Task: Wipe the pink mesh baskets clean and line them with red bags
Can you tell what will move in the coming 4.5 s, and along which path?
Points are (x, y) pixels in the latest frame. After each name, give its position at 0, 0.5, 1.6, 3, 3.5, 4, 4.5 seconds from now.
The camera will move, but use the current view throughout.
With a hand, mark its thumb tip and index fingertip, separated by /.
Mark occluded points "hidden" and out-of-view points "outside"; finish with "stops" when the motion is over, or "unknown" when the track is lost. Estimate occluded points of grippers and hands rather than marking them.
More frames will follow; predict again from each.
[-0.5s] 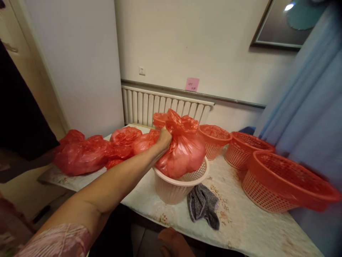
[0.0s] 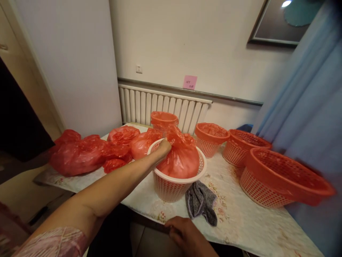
red plastic bag with white contents: (178, 152) (178, 157) (179, 154) (178, 160) (178, 158) (177, 161) (176, 165)
right hand: (173, 235)/(166, 229) (203, 150)/(202, 149) (210, 151)/(207, 143) (205, 150)/(206, 153) (197, 153)/(196, 149) (200, 185)/(200, 188) (195, 192)/(193, 194)

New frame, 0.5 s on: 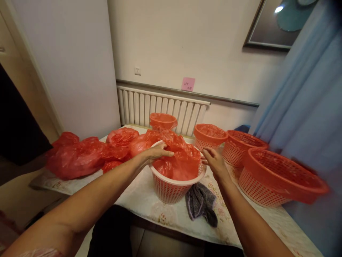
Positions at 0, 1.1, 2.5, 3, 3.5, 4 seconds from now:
red plastic bag with white contents: (178, 158) (179, 155) (177, 161) (178, 159) (177, 163) (176, 166)
left hand: (174, 153)/(175, 148) (153, 130)/(153, 130) (150, 139)/(152, 139) (161, 147)/(164, 145) (149, 164)/(151, 166) (148, 175)/(151, 176)
right hand: (203, 151)/(202, 150) (210, 152)/(206, 144) (205, 150)/(205, 154) (196, 154)/(195, 150) (200, 186)/(200, 189) (195, 193)/(193, 195)

